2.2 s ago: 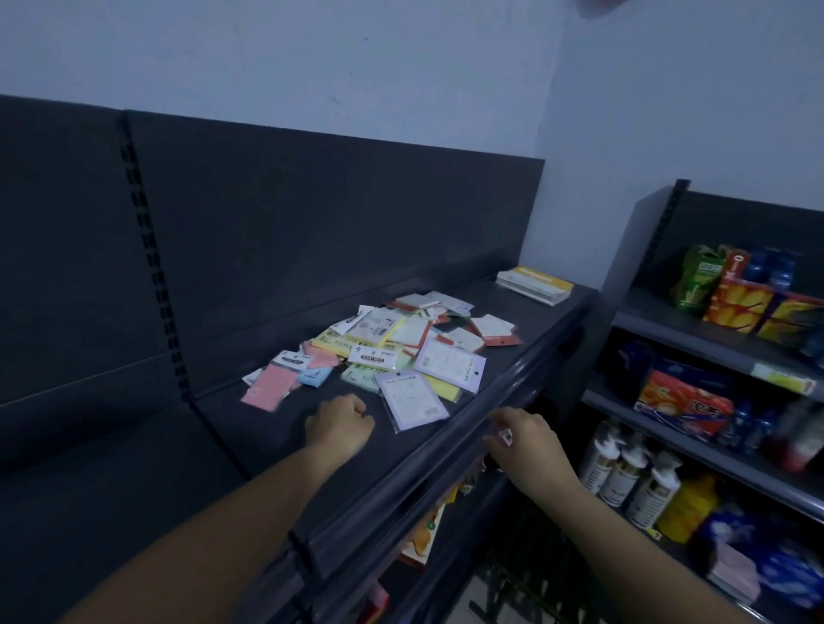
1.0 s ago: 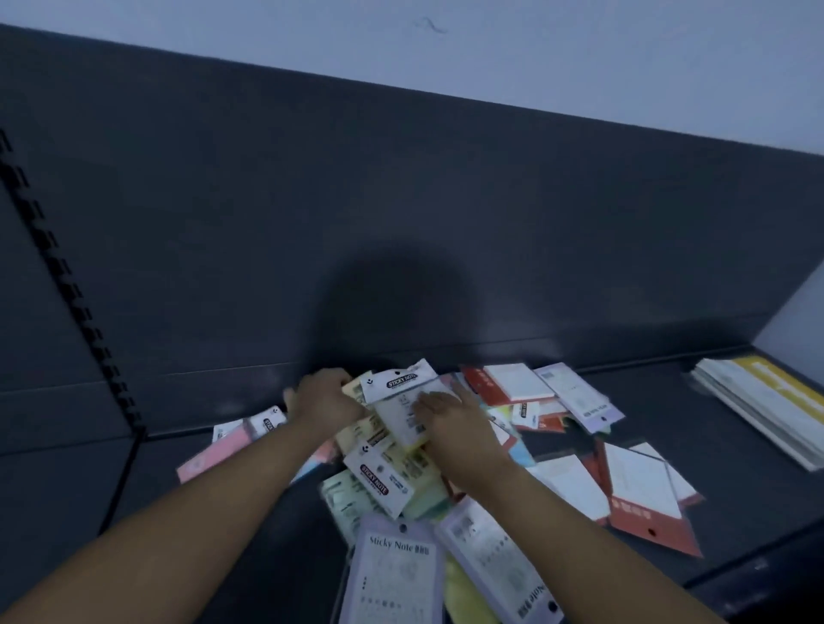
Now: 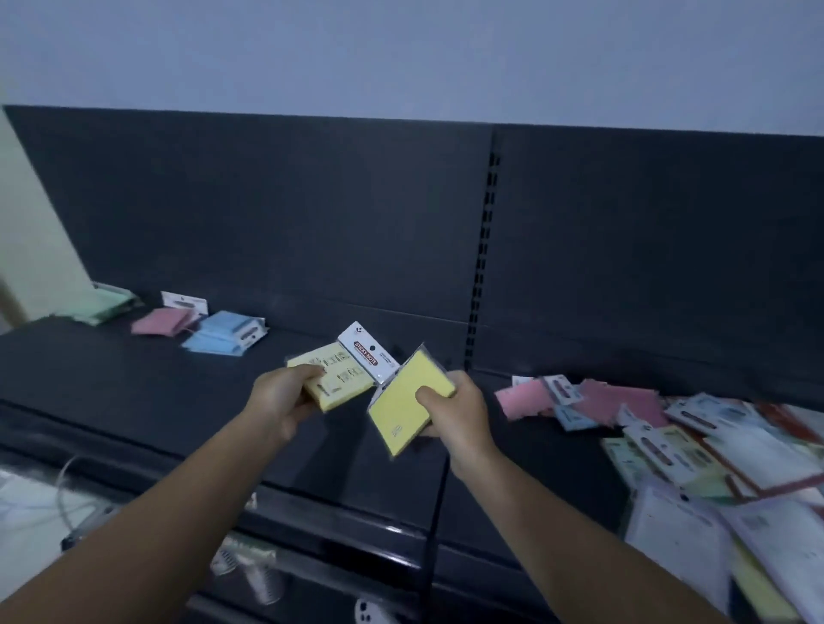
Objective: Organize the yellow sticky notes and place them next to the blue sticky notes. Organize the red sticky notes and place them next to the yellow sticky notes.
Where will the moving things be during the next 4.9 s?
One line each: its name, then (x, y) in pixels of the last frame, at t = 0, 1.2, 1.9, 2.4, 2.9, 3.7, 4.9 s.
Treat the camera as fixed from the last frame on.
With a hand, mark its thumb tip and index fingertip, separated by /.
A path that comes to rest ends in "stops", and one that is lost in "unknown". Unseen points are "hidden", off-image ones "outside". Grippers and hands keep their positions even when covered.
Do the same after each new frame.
small yellow sticky note pack: (339, 372) (283, 321) (294, 331) (292, 339) stops
large yellow sticky note pack: (409, 401) (309, 337) (317, 334) (303, 348) stops
left hand: (321, 373)/(323, 373) (278, 328)/(271, 320) (296, 341)/(288, 331) (341, 364)/(355, 362) (637, 556)/(645, 530) outside outside
right hand: (419, 393)/(424, 383) (304, 337)/(302, 326) (315, 349)/(322, 339) (365, 379)/(365, 360) outside/(724, 597) outside outside

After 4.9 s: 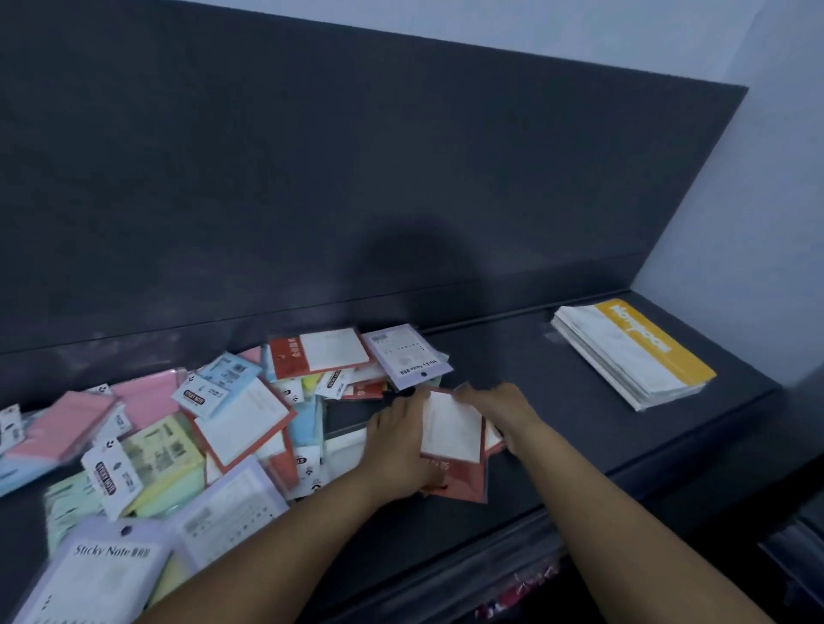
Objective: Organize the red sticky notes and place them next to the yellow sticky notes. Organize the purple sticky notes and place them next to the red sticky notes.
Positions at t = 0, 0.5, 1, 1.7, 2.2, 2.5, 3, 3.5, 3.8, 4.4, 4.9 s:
red-bordered sticky note pack: (453, 437) (375, 338) outside outside outside outside outside outside stops
red-bordered sticky note pack: (492, 436) (339, 304) outside outside outside outside outside hidden hidden hidden hidden
purple sticky note pack: (97, 575) (97, 575) (97, 575) (97, 575) (97, 575) (97, 575) (97, 575) (97, 575) (97, 575) (83, 582) outside
purple sticky note pack: (227, 513) (227, 513) (227, 513) (227, 513) (227, 513) (227, 513) (227, 513) (227, 513) (234, 527) (246, 507) (45, 462)
left hand: (447, 473)/(434, 384) (344, 357)/(350, 353) outside outside outside outside outside outside outside outside/(68, 559) outside
right hand: (456, 393)/(464, 410) (410, 309)/(405, 322) outside outside outside outside outside outside (159, 609)/(178, 568) (189, 614)/(256, 531) outside

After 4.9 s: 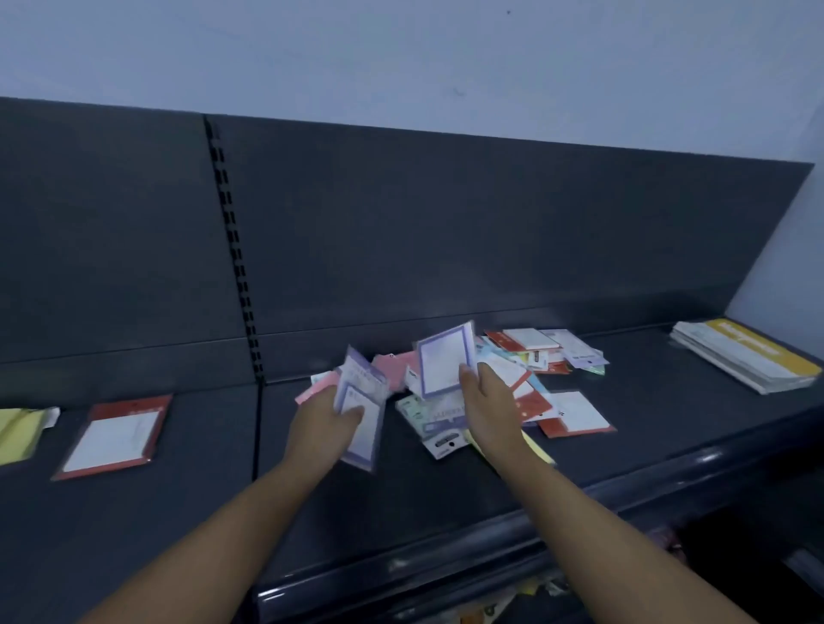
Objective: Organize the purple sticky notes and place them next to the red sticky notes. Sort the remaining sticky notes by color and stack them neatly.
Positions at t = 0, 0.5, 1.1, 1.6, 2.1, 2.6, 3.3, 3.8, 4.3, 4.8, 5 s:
purple sticky note pack: (359, 409) (153, 402) (211, 411) (220, 413) stops
purple sticky note pack: (447, 371) (251, 386) (284, 404) (232, 418) (225, 419) hidden hidden hidden hidden hidden hidden
pink sticky note pack: (317, 390) (317, 390) (317, 390) (317, 390) (317, 390) (317, 390) (329, 386) (302, 375) outside outside outside
pink sticky note pack: (391, 372) (391, 372) (391, 372) (391, 372) (391, 372) (391, 372) (384, 361) (354, 356) (81, 433) outside outside
left hand: (354, 403)/(361, 401) (157, 399)/(160, 389) (183, 422)/(193, 399) (197, 436)/(206, 405) (199, 427)/(188, 397) (223, 447)/(229, 416) (327, 402)/(313, 380) (295, 383)/(295, 387) (13, 482)/outside outside outside
right hand: (462, 366)/(460, 388) (258, 375)/(284, 366) (271, 403)/(290, 382) (232, 435)/(235, 412) (217, 445)/(229, 412) (244, 441)/(242, 428) (382, 360)/(393, 353) (354, 348)/(373, 333) (89, 428)/(90, 399) outside outside

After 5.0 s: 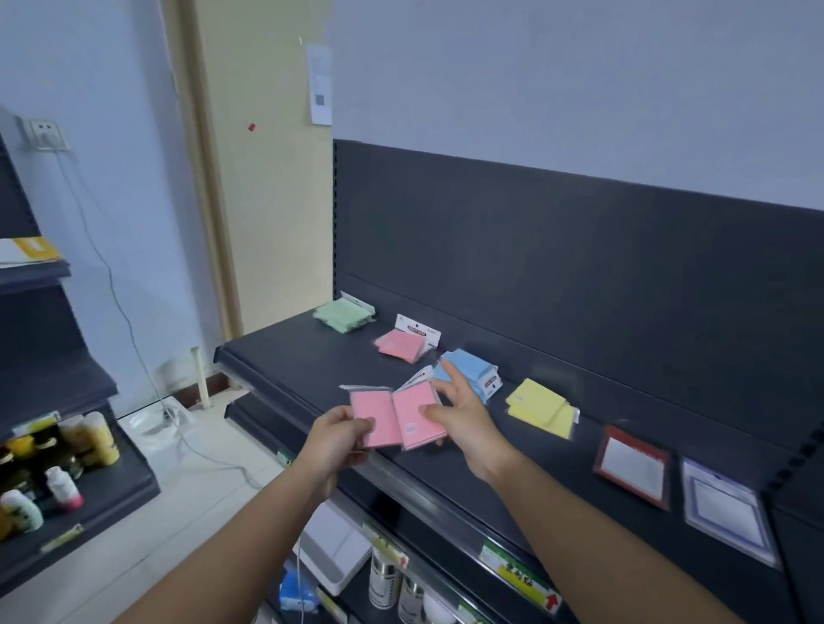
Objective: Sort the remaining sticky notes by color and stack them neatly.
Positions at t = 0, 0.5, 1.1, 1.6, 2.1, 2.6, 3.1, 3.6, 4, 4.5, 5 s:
pink sticky note pack: (375, 417) (378, 343) (397, 335) stops
pink sticky note pack: (418, 413) (407, 342) (408, 331) stops
left hand: (369, 422)/(371, 419) (371, 349)/(375, 345) (389, 334)/(394, 336) (386, 334)/(384, 328) (502, 380)/(513, 376) outside outside outside outside outside outside
right hand: (423, 408)/(439, 360) (412, 338)/(413, 325) (415, 333)/(418, 321) (409, 327)/(421, 327) (526, 389)/(529, 387) outside outside outside outside outside outside

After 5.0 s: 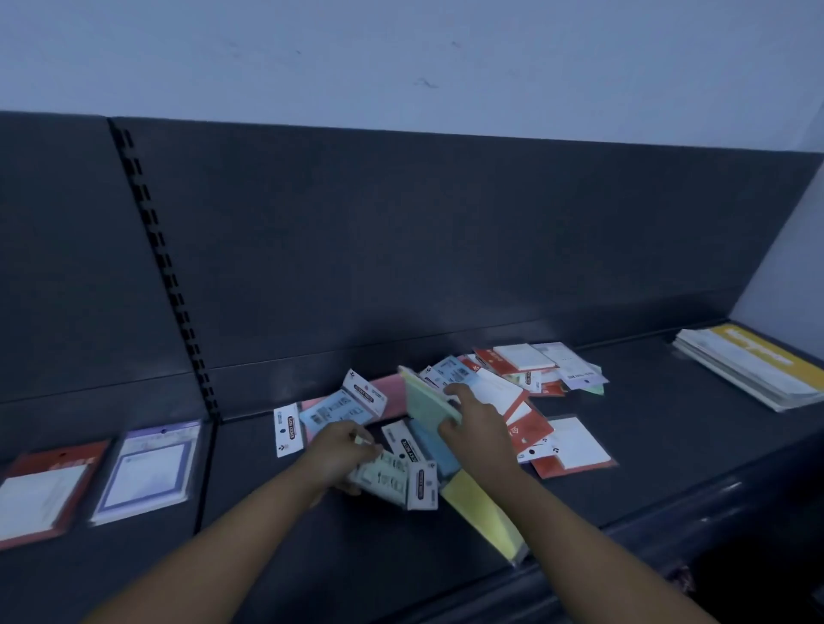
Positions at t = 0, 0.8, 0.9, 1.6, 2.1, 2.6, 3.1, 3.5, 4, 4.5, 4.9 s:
small green sticky note pack: (390, 479) outside outside hidden hidden outside outside outside stops
large green sticky note pack: (430, 399) (69, 518) outside outside outside outside outside outside stops
left hand: (382, 445)/(374, 443) outside outside unknown
right hand: (445, 416)/(444, 388) (100, 523)/(79, 517) outside outside outside outside outside outside outside outside outside

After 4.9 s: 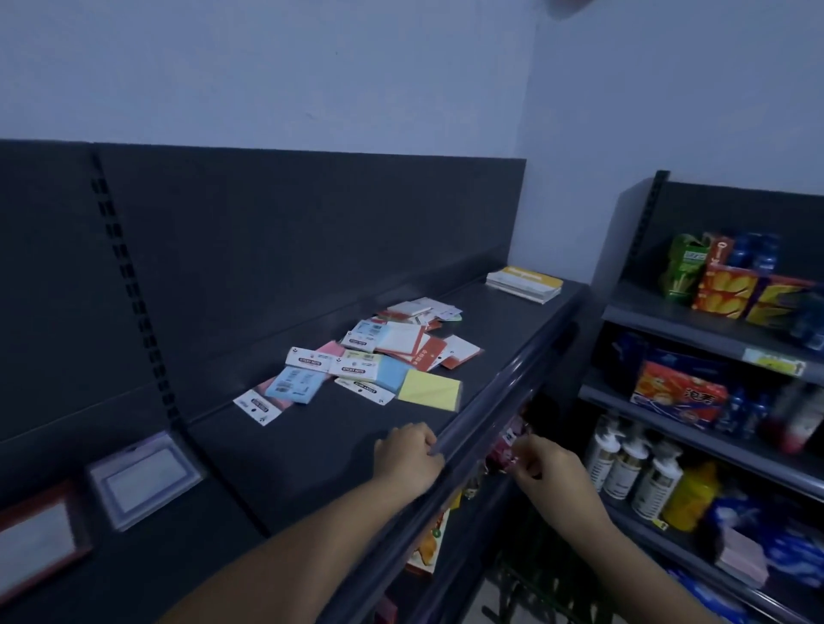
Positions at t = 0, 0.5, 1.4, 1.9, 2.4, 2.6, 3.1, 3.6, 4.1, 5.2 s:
small blue sticky note pack: (299, 381) (299, 381) (307, 385) (298, 378) (218, 444) (109, 549) outside outside outside outside
large blue sticky note pack: (389, 376) (389, 376) (383, 384) (379, 380) (298, 383) (217, 451) outside outside outside outside
left hand: (438, 445)/(437, 438) (373, 369)/(372, 362) (315, 379)/(277, 375) (279, 373)/(281, 375) (193, 449)/(191, 450) (63, 573)/(72, 558) outside outside outside outside
right hand: (512, 465)/(506, 454) (418, 370)/(415, 363) (397, 387)/(365, 359) (375, 375)/(371, 357) (298, 362)/(303, 360) (227, 417)/(222, 418) outside outside outside (24, 553)/(39, 529)

